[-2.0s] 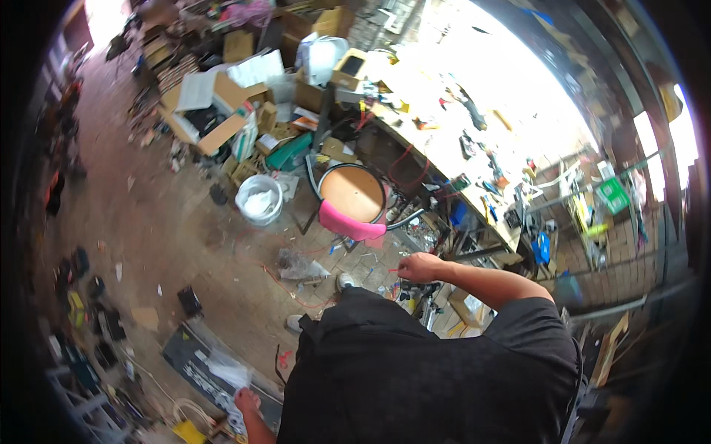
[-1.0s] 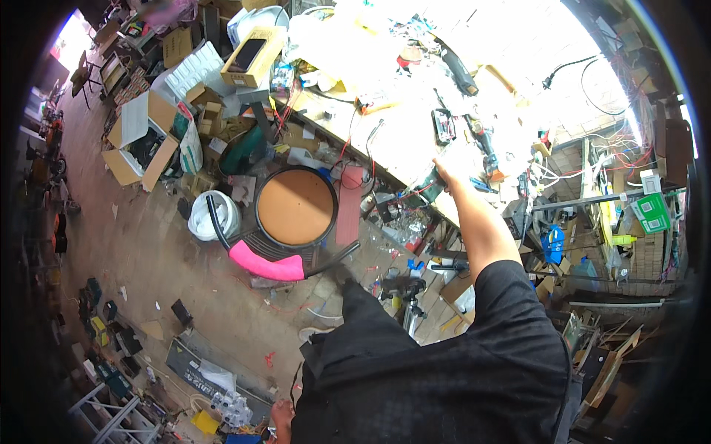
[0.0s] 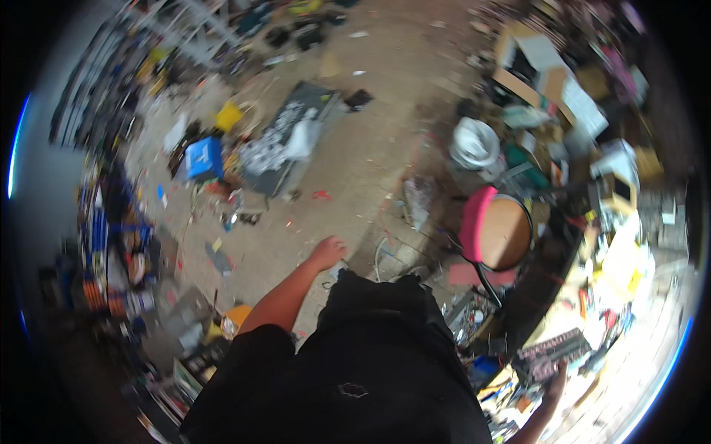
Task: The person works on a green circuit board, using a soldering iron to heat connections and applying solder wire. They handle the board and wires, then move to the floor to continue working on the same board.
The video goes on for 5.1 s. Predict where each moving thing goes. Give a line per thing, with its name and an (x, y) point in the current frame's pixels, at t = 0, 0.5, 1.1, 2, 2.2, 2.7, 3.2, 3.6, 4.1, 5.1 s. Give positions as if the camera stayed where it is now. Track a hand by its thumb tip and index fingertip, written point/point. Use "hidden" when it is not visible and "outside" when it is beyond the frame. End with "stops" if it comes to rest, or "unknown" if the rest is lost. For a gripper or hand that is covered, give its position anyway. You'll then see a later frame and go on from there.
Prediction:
green battery pack with circuit board and wired black end caps: (552, 355) (522, 269) (237, 180) (162, 216) (158, 221) (159, 222) (182, 229) (188, 219) (208, 219) (204, 209)
left hand: (345, 251)/(341, 244) (288, 285)/(289, 289) (230, 304)/(233, 304) (192, 316)/(195, 318) (163, 279)/(166, 279) (170, 249)/(173, 248) (197, 228)/(200, 224) (217, 216)/(220, 214) (211, 202)/(212, 208) (204, 201)/(206, 201)
right hand: (565, 359)/(554, 358) (535, 268)/(541, 277) (214, 185)/(227, 170) (148, 221)/(155, 206) (149, 223)/(157, 209) (162, 229)/(169, 219) (190, 239)/(198, 233) (195, 231)/(201, 224) (202, 226)/(208, 221) (206, 219)/(211, 211)

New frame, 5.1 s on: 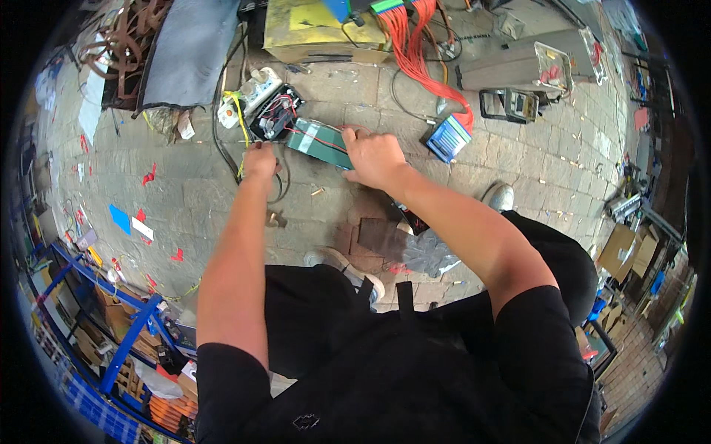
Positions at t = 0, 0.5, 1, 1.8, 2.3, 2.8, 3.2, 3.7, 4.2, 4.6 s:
green battery pack with circuit board and wired black end caps: (332, 147) (352, 158) (360, 157) (366, 158) (366, 158) (365, 156) (353, 153) stops
left hand: (269, 142)/(268, 143) (338, 99)/(330, 97) (374, 91)/(357, 83) (364, 100)/(347, 86) (353, 105)/(339, 90) (378, 159)/(378, 132) (376, 176)/(380, 149) (378, 179)/(382, 150) stops
right hand: (350, 175)/(358, 142) (421, 221)/(436, 194) (410, 244)/(440, 224) (419, 217)/(418, 209) (393, 191)/(388, 188) (396, 187)/(396, 189) (397, 185)/(398, 188) stops

